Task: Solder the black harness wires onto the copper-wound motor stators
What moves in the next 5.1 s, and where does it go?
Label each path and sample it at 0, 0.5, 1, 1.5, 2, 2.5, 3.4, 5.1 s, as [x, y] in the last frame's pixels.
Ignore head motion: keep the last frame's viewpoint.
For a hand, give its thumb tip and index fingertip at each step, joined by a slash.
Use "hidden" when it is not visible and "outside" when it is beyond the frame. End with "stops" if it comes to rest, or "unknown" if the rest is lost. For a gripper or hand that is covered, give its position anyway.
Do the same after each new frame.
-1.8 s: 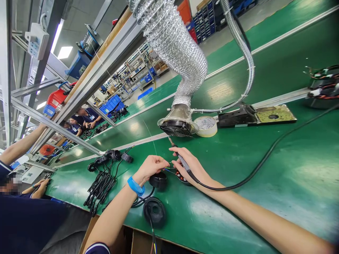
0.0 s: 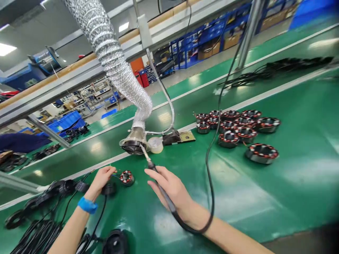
grey soldering iron: [160, 187] [283, 171] [240, 177] [138, 194] [144, 186] stops
copper-wound motor stator: [126, 178] [116, 172] stops
copper-wound motor stator: [262, 153] [258, 154] [227, 168] [131, 194] [132, 187] [128, 189] [127, 192] [136, 191]
black harness with round cap: [109, 188] [100, 188] stops
thin solder wire: [104, 161] [94, 163] [99, 158] [104, 152] [103, 148] [102, 143] [106, 144] hidden
left hand: [118, 167]/[116, 173] [96, 179]/[99, 176] unknown
right hand: [152, 180]/[145, 171] [263, 160]/[254, 145] [225, 170]/[220, 160] [139, 199]/[128, 194] [135, 198]/[130, 181] [134, 195]/[129, 182] [135, 196]/[129, 184] [136, 204]/[131, 183]

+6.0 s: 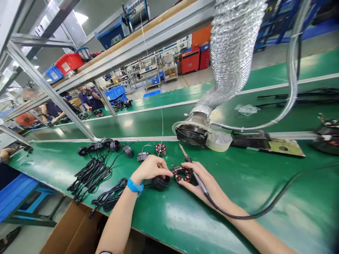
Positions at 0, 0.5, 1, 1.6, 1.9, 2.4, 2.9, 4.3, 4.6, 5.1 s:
grey soldering iron: [198, 179] [194, 175] [198, 177] [194, 181] [190, 184] [197, 180] [193, 182] [212, 182] [218, 181] [212, 183]
black harness with round cap: [160, 181] [161, 186] [162, 184] [164, 193] [165, 196] [165, 190] [164, 189] [160, 183] stops
thin solder wire: [162, 123] [158, 117] [167, 124] [160, 130] [161, 126] [168, 120] [163, 125] [157, 115] stops
left hand: [175, 176]/[167, 174] [177, 180]/[169, 173] [178, 178]/[175, 176] [177, 183]/[175, 182] [180, 187]/[175, 186] [182, 180]/[174, 182] [180, 174]/[174, 177] [171, 166]/[168, 168] stops
right hand: [181, 179]/[182, 166] [178, 169]/[178, 163] [177, 172]/[180, 164] [177, 178]/[177, 165] [181, 178]/[174, 169] [183, 175]/[179, 166] [184, 175]/[176, 168] [190, 171]/[184, 171] [193, 169]/[187, 169] [190, 172]/[184, 171]

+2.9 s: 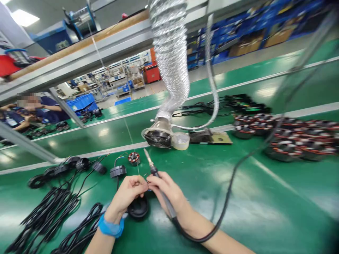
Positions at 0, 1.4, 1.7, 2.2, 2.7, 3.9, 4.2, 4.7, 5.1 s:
grey soldering iron: [163, 191] [178, 187] [182, 184] [178, 187] [181, 186] [160, 181] [155, 181] [157, 183] [160, 182]
black harness with round cap: [138, 207] [134, 201] [134, 201] [134, 201] [134, 200] [134, 202] [134, 203] [133, 199] [134, 199]
thin solder wire: [130, 135] [123, 125] [124, 126] [124, 127] [125, 128] [123, 125] [125, 126] [129, 130] [128, 127]
left hand: [151, 185]/[146, 189] [143, 178]/[140, 180] [143, 178]/[141, 180] [143, 178]/[141, 180] [142, 177]/[142, 180] [144, 178]/[142, 182] stops
right hand: [154, 185]/[146, 180] [158, 180]/[154, 180] [161, 177]/[156, 177] [159, 180]/[155, 180] [161, 177]/[157, 177] [147, 176]/[142, 166] [147, 176]/[138, 166] [147, 178]/[139, 169] [148, 178]/[144, 165]

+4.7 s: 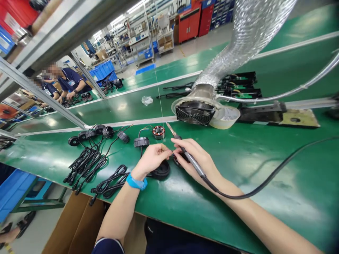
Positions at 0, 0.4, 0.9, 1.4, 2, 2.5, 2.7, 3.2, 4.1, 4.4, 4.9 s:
grey soldering iron: [192, 160] [194, 159] [193, 159] [195, 156] [195, 153] [231, 162] [233, 167] [231, 162] [235, 162] [230, 165] [239, 165]
right hand: [179, 154]/[170, 143] [179, 153]/[176, 140] [177, 154]/[175, 141] [178, 152]/[178, 138] [179, 152]/[178, 138] [201, 149]/[194, 150] [205, 153]/[196, 158] [203, 151]/[195, 157] [206, 151]/[197, 156] [203, 152]/[194, 158] [207, 152]/[198, 157]

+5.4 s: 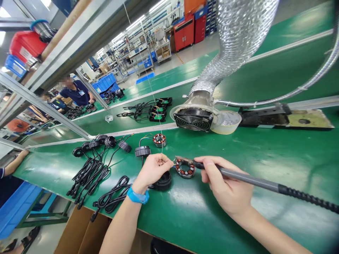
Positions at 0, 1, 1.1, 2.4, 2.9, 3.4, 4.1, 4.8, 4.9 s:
grey soldering iron: [238, 177] [194, 168] [193, 167] [191, 168] [192, 173] [193, 173] [204, 175] [202, 172] [202, 172]
thin solder wire: [156, 106] [153, 100] [153, 99] [156, 103] [160, 101] [154, 107] stops
right hand: [203, 160]/[195, 162] [179, 160]/[174, 148] [179, 161]/[173, 148] [179, 164]/[170, 152] [181, 166]/[171, 154] [181, 166]/[172, 154] [186, 167]/[180, 153] stops

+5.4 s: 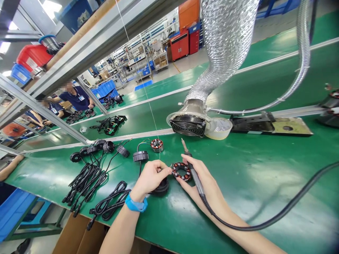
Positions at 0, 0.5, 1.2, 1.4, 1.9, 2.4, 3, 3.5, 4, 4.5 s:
grey soldering iron: [196, 178] [210, 183] [229, 198] [230, 197] [238, 192] [239, 193] [236, 191] [240, 192] [242, 193] [239, 192]
right hand: [182, 175]/[182, 156] [189, 170]/[188, 161] [199, 177]/[191, 181] [200, 176]/[192, 180] [205, 171]/[197, 174] stops

